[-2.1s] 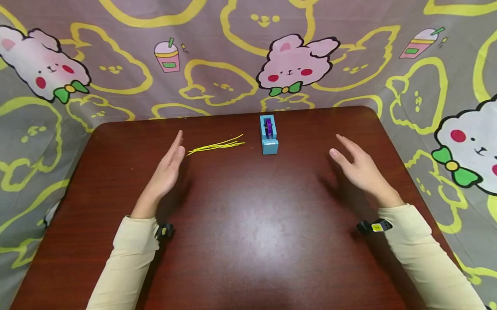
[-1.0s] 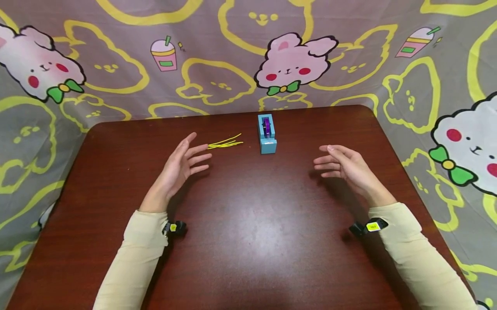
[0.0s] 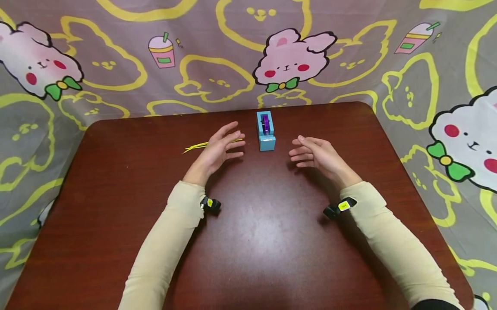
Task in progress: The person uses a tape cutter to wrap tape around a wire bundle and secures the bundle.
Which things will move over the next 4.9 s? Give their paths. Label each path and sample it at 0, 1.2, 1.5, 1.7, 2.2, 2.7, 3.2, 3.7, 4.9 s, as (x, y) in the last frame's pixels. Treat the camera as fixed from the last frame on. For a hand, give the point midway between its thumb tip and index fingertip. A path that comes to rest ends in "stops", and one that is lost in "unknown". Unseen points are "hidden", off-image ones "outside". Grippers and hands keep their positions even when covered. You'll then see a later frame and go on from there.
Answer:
left hand: (239, 127) (261, 126) stops
right hand: (295, 141) (271, 133) (269, 135) stops

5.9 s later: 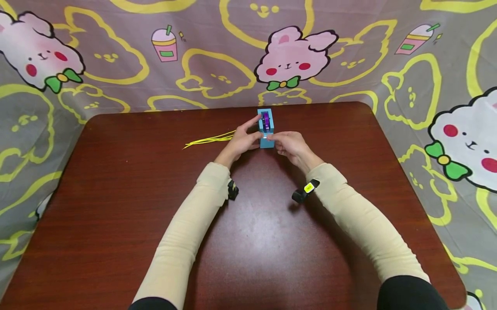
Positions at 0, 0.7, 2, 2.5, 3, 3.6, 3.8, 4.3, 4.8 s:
clear tape strip: (267, 134) (268, 137) (270, 143) (271, 145) (272, 149) (272, 152) (273, 153) (272, 155) (273, 158)
right hand: (268, 139) (269, 143) (271, 150) (271, 153) (272, 158) (273, 165) (274, 167) (275, 171) (275, 177)

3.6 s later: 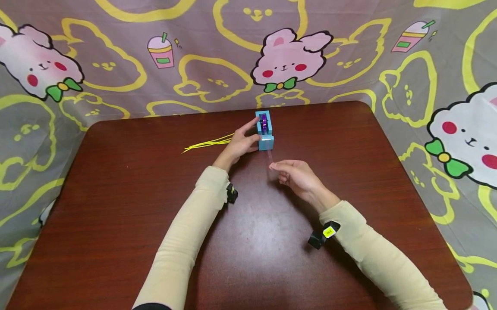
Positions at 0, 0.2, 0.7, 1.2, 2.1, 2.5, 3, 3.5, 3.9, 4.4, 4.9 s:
clear tape strip: (269, 153) (270, 155) (270, 157) (270, 160) (271, 163) (271, 166) (271, 168) stops
left hand: (261, 126) (260, 126) (260, 126) (260, 126) (260, 126) (260, 126) (261, 127) (261, 126) (261, 126) (248, 125) (209, 137)
right hand: (271, 166) (272, 168) (273, 173) (273, 179) (277, 186) (276, 191) (276, 196) (275, 201) stops

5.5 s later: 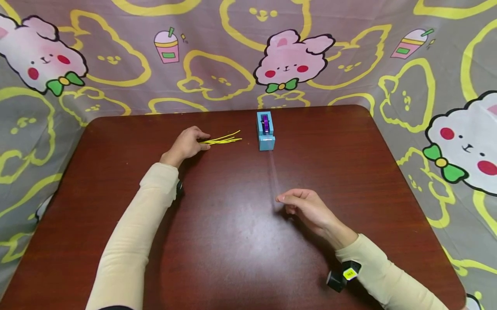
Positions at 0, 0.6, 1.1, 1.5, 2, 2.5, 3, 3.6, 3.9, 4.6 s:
yellow wire bundle: (214, 141) (214, 142) (215, 141) (214, 141) (215, 140) (216, 144) (216, 145) (233, 166) (249, 174) (272, 178)
left hand: (209, 141) (208, 143) (207, 143) (205, 143) (206, 141) (209, 146) (208, 148) (225, 168) (240, 177) (258, 181)

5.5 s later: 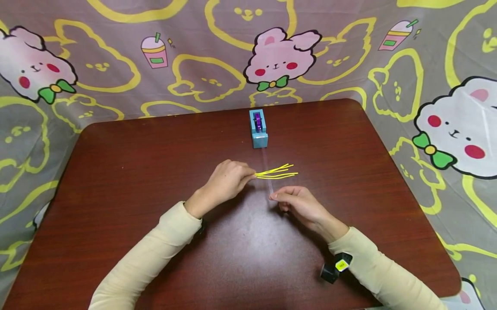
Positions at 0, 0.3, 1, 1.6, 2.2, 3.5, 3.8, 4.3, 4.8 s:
yellow wire bundle: (267, 175) (267, 178) (270, 185) stops
left hand: (255, 178) (255, 181) (257, 189) stops
right hand: (271, 198) (272, 197) (271, 198) (271, 200) (268, 193) (268, 186) (270, 190) (268, 188) (276, 181)

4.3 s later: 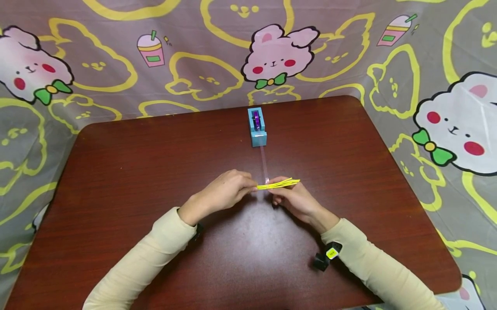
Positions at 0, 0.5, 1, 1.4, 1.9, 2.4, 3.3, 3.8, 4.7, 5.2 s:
yellow wire bundle: (269, 186) (268, 184) (266, 185) (266, 185) (267, 187) (266, 187) (259, 187) (260, 187) (261, 185) (263, 184)
left hand: (255, 192) (255, 189) (252, 189) (252, 190) (252, 190) (253, 191) (253, 178) (256, 184) (255, 191) (256, 189)
right hand: (267, 187) (275, 179) (271, 188) (275, 191) (274, 193) (276, 195) (278, 192) (280, 189) (278, 182) (273, 189)

